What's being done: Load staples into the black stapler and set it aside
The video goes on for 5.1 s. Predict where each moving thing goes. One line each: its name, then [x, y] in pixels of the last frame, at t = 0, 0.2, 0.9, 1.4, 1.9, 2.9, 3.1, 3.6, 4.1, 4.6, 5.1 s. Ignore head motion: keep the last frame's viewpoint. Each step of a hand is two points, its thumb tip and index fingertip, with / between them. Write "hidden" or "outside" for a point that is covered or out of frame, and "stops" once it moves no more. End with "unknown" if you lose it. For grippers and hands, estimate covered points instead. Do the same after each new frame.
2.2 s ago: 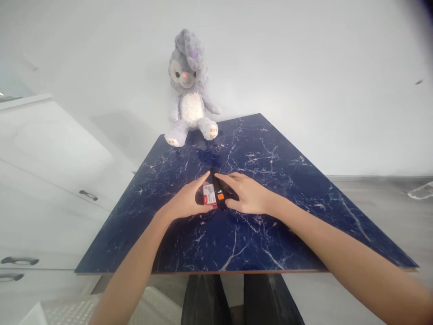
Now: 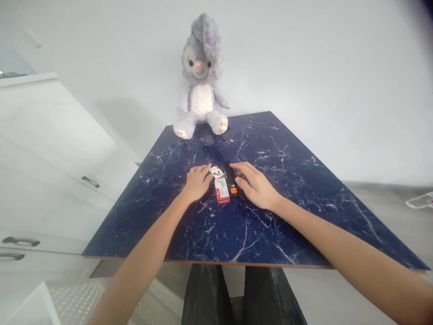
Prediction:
black stapler with orange button: [231, 180] [231, 180] [230, 178] [229, 180] [272, 147] [300, 149] stops
small white patterned box: [216, 172] [216, 172] [219, 172] [218, 174] [262, 151] [280, 147] stops
red and white staple box: [222, 189] [222, 189] [221, 185] [219, 188] [269, 160] [289, 154] stops
left hand: [211, 174]/[211, 166] [216, 174]/[215, 165] [223, 205]/[216, 163] [223, 206]/[214, 164] [271, 176]/[257, 144] [190, 166]/[189, 174] [199, 171]/[195, 177] [207, 172]/[198, 180] [207, 172]/[199, 180] [206, 169]/[204, 159] [210, 172]/[202, 159]
right hand: [239, 178]/[230, 167] [236, 183]/[228, 167] [240, 193]/[228, 165] [238, 193]/[227, 167] [283, 144]/[278, 142] [257, 160]/[261, 167] [237, 164]/[242, 169] [238, 162]/[245, 170] [233, 169]/[247, 176] [241, 158]/[242, 161] [225, 173]/[229, 155]

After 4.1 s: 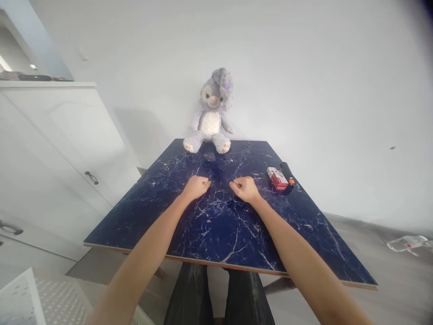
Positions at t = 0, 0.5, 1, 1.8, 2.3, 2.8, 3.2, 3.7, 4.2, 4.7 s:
black stapler with orange button: [288, 176] [288, 176] [288, 176] [288, 176] [288, 176] [288, 176] [288, 176] [274, 169] [194, 167] [190, 169]
small white patterned box: [273, 172] [273, 172] [273, 172] [273, 172] [273, 172] [273, 172] [273, 172] [273, 172] [189, 165] [188, 164]
red and white staple box: [279, 179] [279, 179] [279, 179] [279, 179] [279, 179] [279, 179] [279, 179] [267, 177] [183, 170] [180, 168]
left hand: [209, 182]/[202, 188] [209, 179]/[208, 171] [212, 183]/[206, 171] [213, 185]/[207, 175] unknown
right hand: [232, 182]/[243, 190] [239, 175]/[240, 177] [225, 185]/[229, 171] [225, 186]/[229, 177] [225, 186]/[229, 177] [225, 186]/[229, 177] [250, 170]/[252, 164] [272, 173]/[273, 178] [191, 166]/[202, 164] [198, 172]/[196, 164]

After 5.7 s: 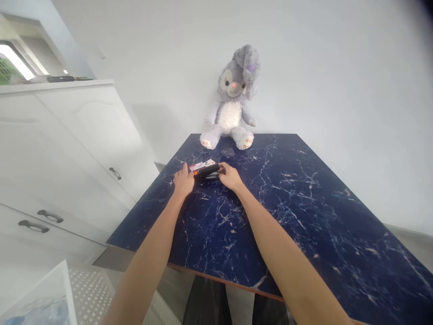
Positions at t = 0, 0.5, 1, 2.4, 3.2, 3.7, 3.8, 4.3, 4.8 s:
black stapler with orange button: [207, 172] [209, 174] [217, 173] [225, 188] stops
red and white staple box: [198, 166] [199, 166] [198, 165] [191, 163] [208, 167] [210, 174] stops
silver strip of staples: hidden hidden hidden hidden [235, 165] [224, 169] [225, 168] [224, 170] hidden
left hand: [192, 172]/[186, 164] [194, 171]/[191, 164] [200, 172]/[190, 162] [191, 170]/[187, 160] [201, 170]/[203, 164] [206, 174]/[205, 170] stops
right hand: [223, 175]/[216, 167] [221, 180]/[218, 169] [238, 173]/[232, 165] [240, 176]/[236, 172] [239, 167]/[238, 162] [228, 172]/[225, 167] [228, 172]/[227, 167] [227, 173]/[224, 169] [224, 175]/[223, 175]

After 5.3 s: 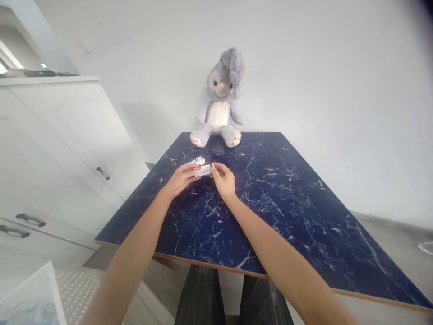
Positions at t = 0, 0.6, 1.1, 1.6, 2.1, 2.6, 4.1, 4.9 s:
black stapler with orange button: [206, 178] [206, 178] [206, 178] [206, 178] [206, 178] [202, 169] [207, 173] [207, 173]
red and white staple box: [202, 170] [206, 170] [205, 169] [201, 164] [186, 167] hidden [189, 165] [215, 167]
left hand: [197, 169]/[198, 165] [200, 172]/[201, 167] [200, 170]/[200, 166] [197, 167]/[196, 165] [179, 169]/[177, 170] [195, 177]/[194, 164] [188, 169]/[188, 160] [209, 171]/[209, 162]
right hand: [213, 168]/[212, 164] [213, 166]/[212, 166] [214, 166]/[208, 165] [204, 178]/[206, 159] [224, 172]/[224, 164] [223, 174]/[227, 163] [215, 176]/[216, 163] [217, 166]/[218, 159]

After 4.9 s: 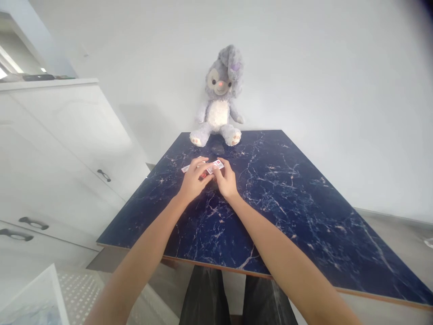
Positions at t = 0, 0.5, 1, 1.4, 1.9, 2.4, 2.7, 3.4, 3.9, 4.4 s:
black stapler with orange button: [208, 172] [208, 172] [214, 178] [221, 183] [226, 187] [220, 185] [223, 183] [231, 180] [226, 181] [227, 179]
small white patterned box: [199, 160] [199, 160] [207, 166] [216, 171] [222, 171] stops
red and white staple box: [215, 166] [216, 182] [213, 185] [223, 197] [234, 203] stops
red and white staple box: [204, 174] [188, 186] [188, 186] [195, 206] [222, 192] stops
red and white staple box: [186, 169] [186, 169] [186, 169] [186, 169] [186, 169] [211, 176] [202, 190] stops
left hand: [209, 170]/[209, 161] [187, 164]/[191, 164] unknown
right hand: [217, 165]/[218, 158] [220, 170]/[220, 167] [222, 165]/[223, 158] [229, 184]/[223, 174] [230, 189]/[231, 184] [232, 186]/[235, 188] [234, 183]/[237, 185] [244, 183]/[240, 178] [238, 190]/[238, 193] [236, 186]/[238, 184]

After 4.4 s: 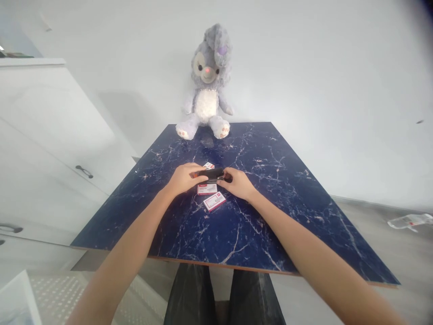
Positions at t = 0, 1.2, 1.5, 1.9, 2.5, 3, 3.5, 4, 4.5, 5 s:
red and white staple box: [207, 189] [207, 189] [208, 196] [214, 195] [222, 175] [208, 170] [207, 171] [209, 172] [208, 171] [193, 159]
silver strip of staples: hidden hidden hidden hidden hidden hidden hidden [225, 179] [232, 169] [236, 165]
left hand: [206, 176]/[207, 169] [201, 174]/[202, 170] [202, 173]/[205, 171] [202, 168]/[205, 167] [211, 174]/[213, 167] [202, 168]/[202, 163] [200, 168]/[200, 163] [202, 168]/[202, 163] [202, 167]/[201, 163] [186, 160]/[185, 158]
right hand: [222, 182]/[224, 179] [236, 176]/[236, 178] [208, 200]/[210, 199] [213, 201]/[213, 191] [223, 177]/[226, 169] [222, 181]/[221, 169] [223, 182]/[220, 177] [224, 181]/[225, 180] [233, 168]/[234, 170] [239, 166]/[234, 163]

